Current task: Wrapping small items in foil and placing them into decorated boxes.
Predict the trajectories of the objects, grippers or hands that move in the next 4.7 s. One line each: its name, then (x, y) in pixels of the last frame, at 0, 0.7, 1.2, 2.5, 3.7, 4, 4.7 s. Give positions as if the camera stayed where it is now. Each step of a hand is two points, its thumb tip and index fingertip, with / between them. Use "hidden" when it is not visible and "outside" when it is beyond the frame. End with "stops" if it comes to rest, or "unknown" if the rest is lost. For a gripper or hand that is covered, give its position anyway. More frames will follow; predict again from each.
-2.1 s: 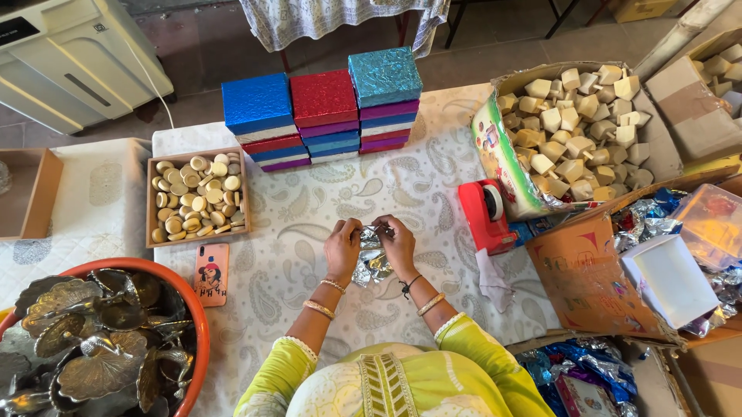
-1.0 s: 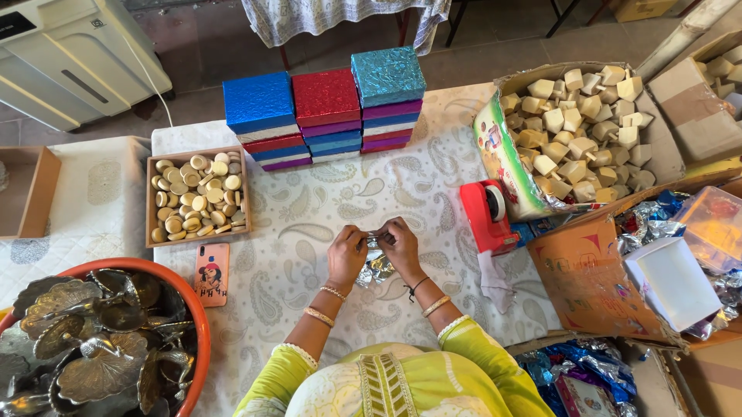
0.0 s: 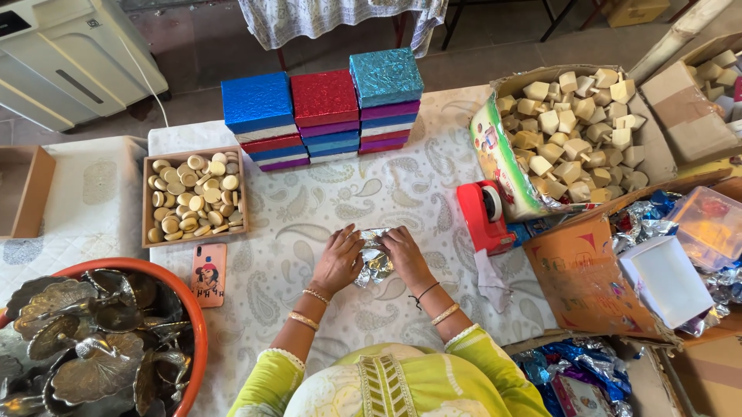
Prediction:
right hand: (380, 248)/(378, 240) (379, 247)/(385, 235) (445, 234)/(446, 227) (509, 239)/(517, 228) (384, 239)/(386, 239) (371, 239)/(374, 237) (372, 240)/(380, 228)

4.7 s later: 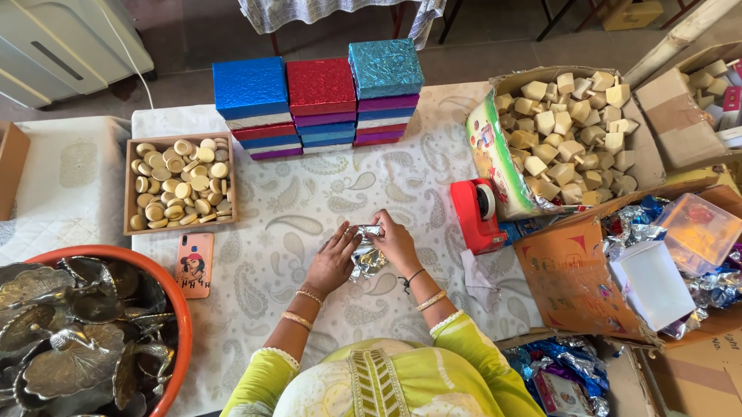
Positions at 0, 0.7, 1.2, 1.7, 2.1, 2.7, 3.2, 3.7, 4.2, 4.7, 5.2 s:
small box wrapped in silver and blue foil: (368, 249) (368, 250) (375, 246) (372, 225) (375, 229) (374, 235) (373, 227) stops
left hand: (347, 257)/(358, 236) (351, 258)/(356, 231) (379, 237)/(384, 209) (344, 224)/(334, 209) (347, 244)/(333, 223) (368, 229)/(359, 221) (362, 226)/(362, 217) (373, 227)/(364, 208) (364, 231)/(345, 204) (364, 227)/(352, 210) (364, 226)/(353, 210)
right hand: (368, 235)/(376, 223) (394, 247)/(399, 235) (377, 291)/(378, 284) (376, 256)/(379, 245) (383, 244)/(386, 221) (380, 239)/(380, 218) (376, 233)/(383, 218) (378, 227)/(382, 219) (376, 228)/(381, 220) (385, 220)/(387, 215) (391, 224)/(398, 211)

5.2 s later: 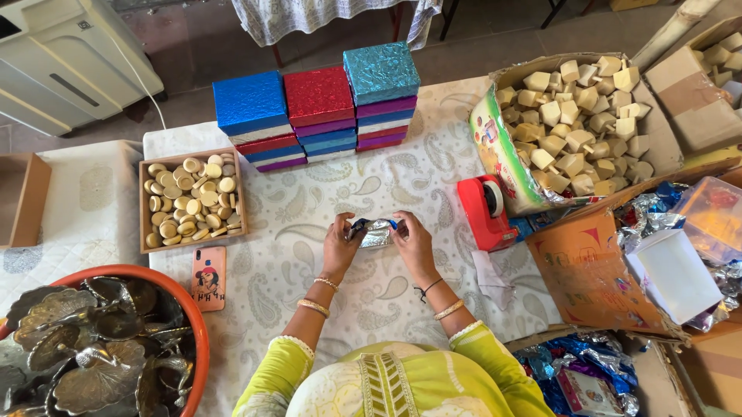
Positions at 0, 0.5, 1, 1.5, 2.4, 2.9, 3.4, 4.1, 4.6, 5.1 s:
left hand: (364, 232)/(352, 217) (365, 233)/(353, 218) (364, 232)/(353, 218) (356, 235)/(349, 219) (352, 244)/(353, 237) (353, 252)/(363, 235) stops
right hand: (390, 229)/(396, 215) (387, 231)/(400, 214) (397, 233)/(396, 232) (368, 249)/(363, 236) (365, 245)/(367, 239) (370, 240)/(373, 221) (390, 238)/(402, 225) (381, 230)/(384, 223) (382, 238)/(379, 222) (373, 228)/(377, 210)

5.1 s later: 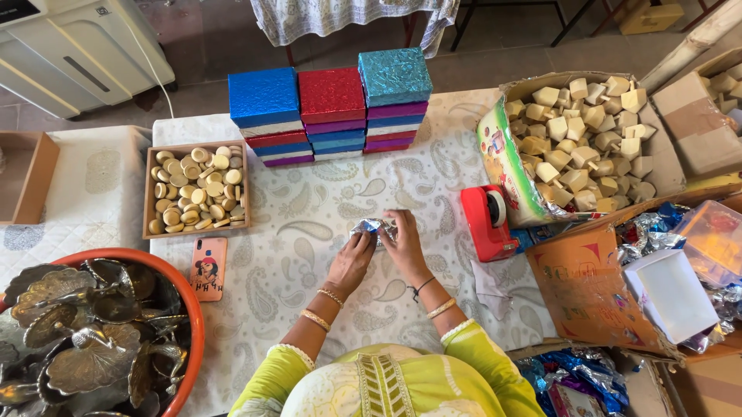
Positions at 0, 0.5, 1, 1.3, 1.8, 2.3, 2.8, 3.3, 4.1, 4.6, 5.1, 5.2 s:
left hand: (362, 255)/(373, 235) (363, 256)/(373, 234) (360, 257)/(374, 233) (358, 256)/(374, 233) (364, 255)/(376, 242) (360, 258)/(372, 240) (363, 237)/(362, 228) (365, 242)/(371, 234) (366, 250)/(373, 236) stops
right hand: (379, 230)/(386, 212) (377, 214)/(377, 205) (379, 214)/(376, 210) (387, 224)/(389, 220) (384, 235)/(380, 230) (377, 237)/(373, 230) (374, 242)/(382, 232) (382, 237)/(384, 232) (381, 243)/(380, 228) (369, 231)/(370, 214) (387, 221)/(389, 213) (390, 227)/(393, 219)

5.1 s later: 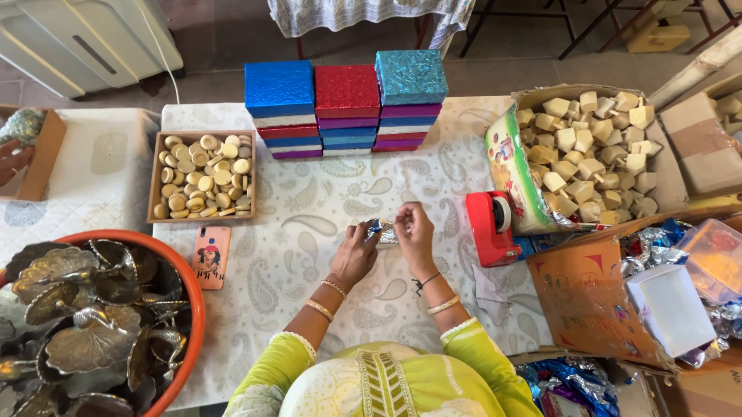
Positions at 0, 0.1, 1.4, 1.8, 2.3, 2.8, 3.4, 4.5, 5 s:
left hand: (373, 249)/(379, 234) (373, 249)/(380, 234) (379, 234)/(375, 230) (376, 230)/(367, 221) (369, 227)/(371, 222) (372, 230)/(372, 225) (376, 231)/(373, 217) stops
right hand: (396, 219)/(399, 211) (398, 225)/(402, 217) (387, 225)/(387, 220) (388, 227)/(386, 217) (390, 228)/(384, 221) (391, 230)/(384, 223) (387, 230)/(386, 217) (378, 225)/(384, 220) (381, 230)/(378, 219)

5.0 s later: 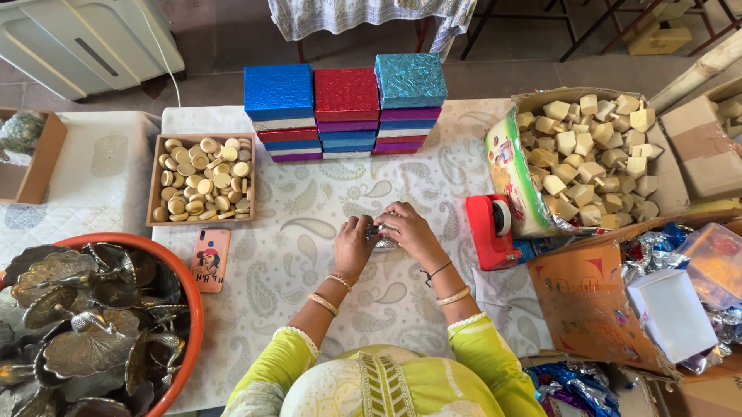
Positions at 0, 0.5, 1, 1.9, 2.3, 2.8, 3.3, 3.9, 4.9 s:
right hand: (380, 232)/(376, 221) (373, 222)/(378, 212) (399, 225)/(404, 218) (386, 230)/(382, 225) (390, 231)/(381, 228) (385, 237)/(381, 218) (386, 228)/(383, 219) stops

